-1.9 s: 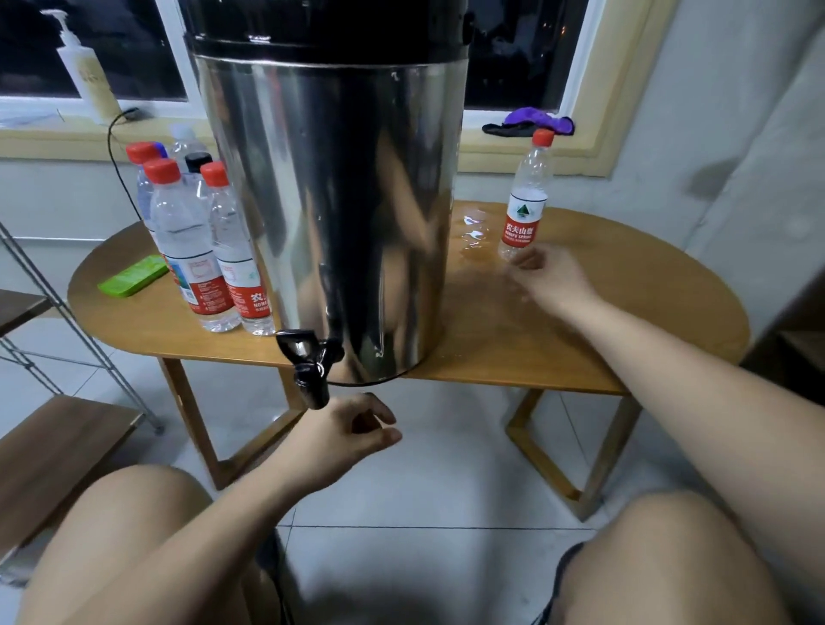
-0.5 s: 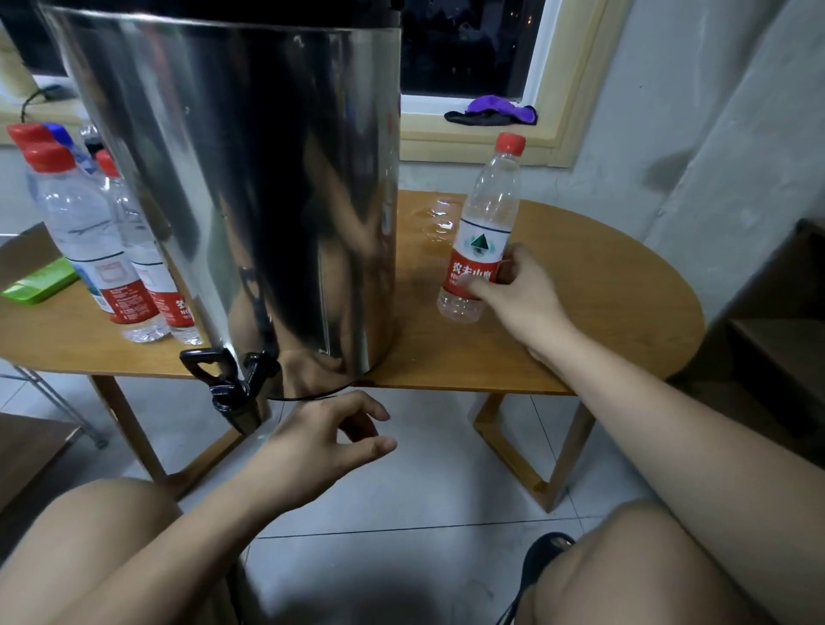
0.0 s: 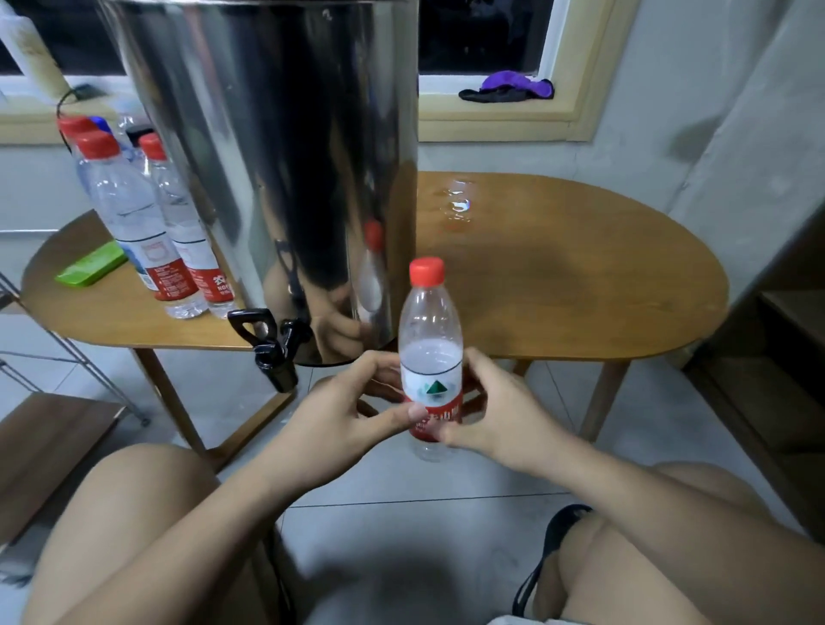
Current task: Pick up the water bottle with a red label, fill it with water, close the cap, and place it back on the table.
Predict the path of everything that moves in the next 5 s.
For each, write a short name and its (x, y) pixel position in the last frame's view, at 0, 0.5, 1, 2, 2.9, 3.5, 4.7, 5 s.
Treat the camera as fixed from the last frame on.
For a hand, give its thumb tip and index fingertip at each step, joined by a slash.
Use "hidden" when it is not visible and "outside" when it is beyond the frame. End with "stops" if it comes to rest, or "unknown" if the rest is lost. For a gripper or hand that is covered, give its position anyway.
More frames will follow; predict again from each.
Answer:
clear water bottle with red label: (432, 367) (400, 434) (411, 452) (358, 444) (324, 440) (319, 444) (316, 453) (312, 455)
red bottle cap: (427, 271) (388, 356) (353, 412) (296, 417) (224, 327) (232, 328) hidden hidden
black tap lever: (253, 325) (253, 325) (253, 325) (253, 325) (253, 325) (253, 325) (263, 377) (258, 379)
left hand: (420, 409)/(411, 372) (413, 432)/(402, 382) (367, 423)/(369, 397) (305, 405)/(302, 410) (242, 334)/(231, 320) (207, 316)/(223, 301) (233, 368)/(243, 380) (257, 388)/(250, 366)
right hand: (423, 429)/(437, 367) (397, 463)/(404, 405) (418, 487)/(410, 422) (366, 477)/(368, 408) (326, 474)/(336, 411) (316, 477)/(331, 417) (315, 481)/(328, 426) (312, 485)/(328, 432)

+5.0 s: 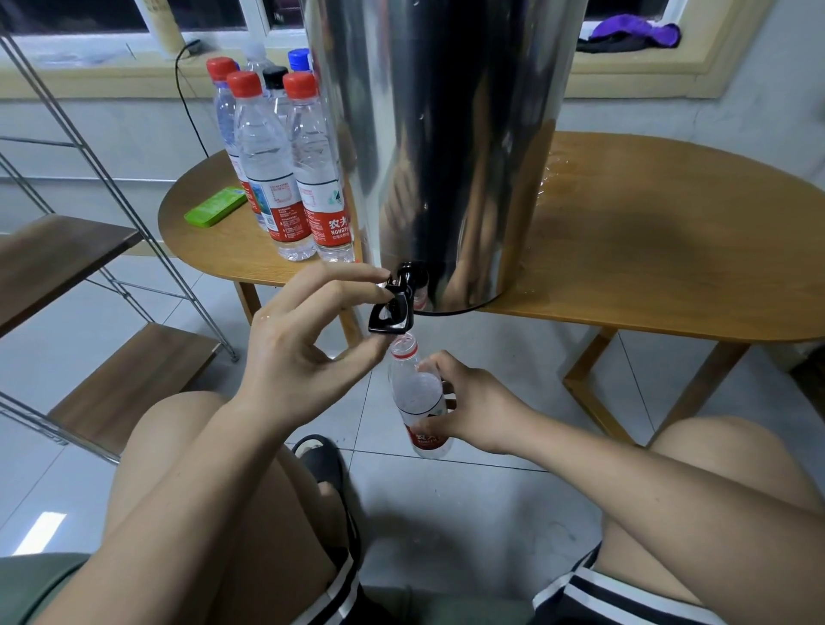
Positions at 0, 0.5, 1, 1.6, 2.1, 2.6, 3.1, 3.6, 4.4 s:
left hand: (383, 323)/(379, 301) (390, 314)/(383, 279) stops

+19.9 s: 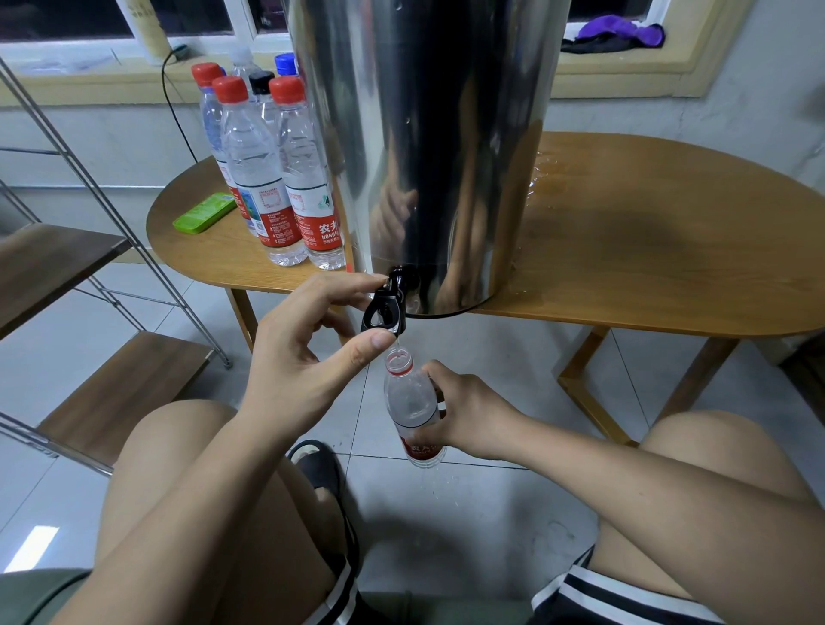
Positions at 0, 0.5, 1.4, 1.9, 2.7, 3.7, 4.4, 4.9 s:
black tap lever: (384, 314) (383, 315) (384, 315) (383, 313) (382, 331) (374, 341) (374, 354) (374, 356)
stainless steel water dispenser: (429, 138) (429, 138) (429, 138) (429, 138) (421, 147) (415, 153) (407, 157) (406, 157)
left hand: (384, 323)/(374, 287) (385, 323)/(375, 287) (384, 324)/(374, 288) (382, 323)/(373, 287) (386, 345)/(383, 297) (382, 356)/(376, 307) (378, 374)/(372, 323) (381, 376)/(373, 322)

